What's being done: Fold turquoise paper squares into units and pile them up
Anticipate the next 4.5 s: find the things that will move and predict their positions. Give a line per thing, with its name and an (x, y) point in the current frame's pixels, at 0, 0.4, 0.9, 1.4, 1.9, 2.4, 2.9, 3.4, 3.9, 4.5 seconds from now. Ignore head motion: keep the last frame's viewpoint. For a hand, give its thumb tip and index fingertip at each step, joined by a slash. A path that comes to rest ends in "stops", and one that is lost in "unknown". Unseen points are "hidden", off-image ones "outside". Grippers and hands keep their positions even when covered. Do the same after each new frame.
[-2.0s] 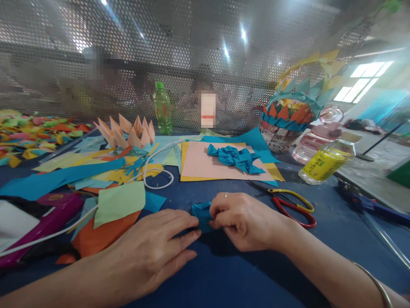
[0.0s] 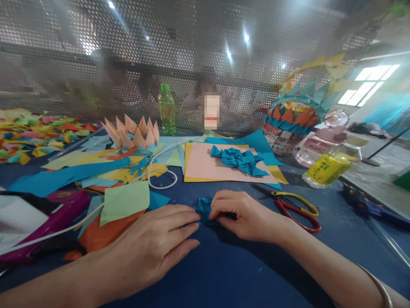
small turquoise folded paper square: (206, 209) (207, 207) (207, 208) (207, 208) (208, 211) (210, 212) (201, 208) (197, 218) (194, 217) (193, 219)
left hand: (195, 240)/(202, 228) (194, 239)/(205, 222) (195, 246)/(205, 225) (196, 245)/(204, 227) (199, 244)/(201, 226) (197, 238)/(203, 229) (191, 213)/(196, 204) (181, 218)/(191, 227) (188, 217)/(182, 230) (187, 218)/(185, 218)
right hand: (220, 216)/(211, 224) (222, 218)/(213, 228) (223, 219)/(214, 229) (231, 219)/(216, 231) (230, 218)/(220, 231) (217, 201)/(217, 198) (212, 205)/(216, 205) (213, 219)/(207, 225) (200, 220)/(202, 218) (202, 222)/(202, 215)

